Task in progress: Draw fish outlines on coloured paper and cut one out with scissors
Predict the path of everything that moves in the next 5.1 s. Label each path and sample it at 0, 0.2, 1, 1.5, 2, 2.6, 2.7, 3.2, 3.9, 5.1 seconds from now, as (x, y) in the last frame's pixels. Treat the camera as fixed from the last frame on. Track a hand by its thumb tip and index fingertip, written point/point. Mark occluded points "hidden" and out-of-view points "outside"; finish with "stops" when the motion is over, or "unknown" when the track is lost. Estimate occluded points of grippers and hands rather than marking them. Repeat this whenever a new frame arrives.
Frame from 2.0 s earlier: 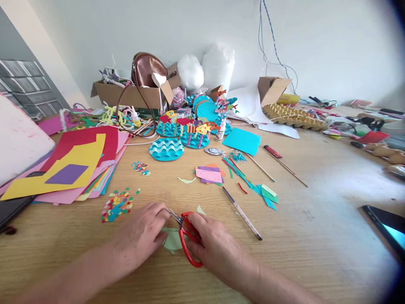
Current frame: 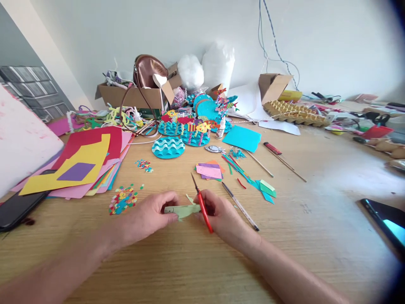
red-handled scissors: (202, 204) (219, 189) (222, 186) (209, 205) stops
light green paper fish: (182, 211) (196, 186) (190, 185) (174, 169) stops
left hand: (175, 215)/(176, 213) (186, 189)/(188, 188) (205, 193)/(204, 193) (194, 175)/(196, 177) (198, 176)/(198, 178) (197, 177)/(197, 178) (196, 176)/(198, 177) (197, 177)/(197, 178) stops
right hand: (195, 216)/(201, 211) (201, 201)/(208, 192) (204, 191)/(211, 187) (199, 200)/(206, 214) (201, 199)/(210, 215) (201, 200)/(212, 215) (200, 201)/(212, 215) (201, 201)/(210, 216) stops

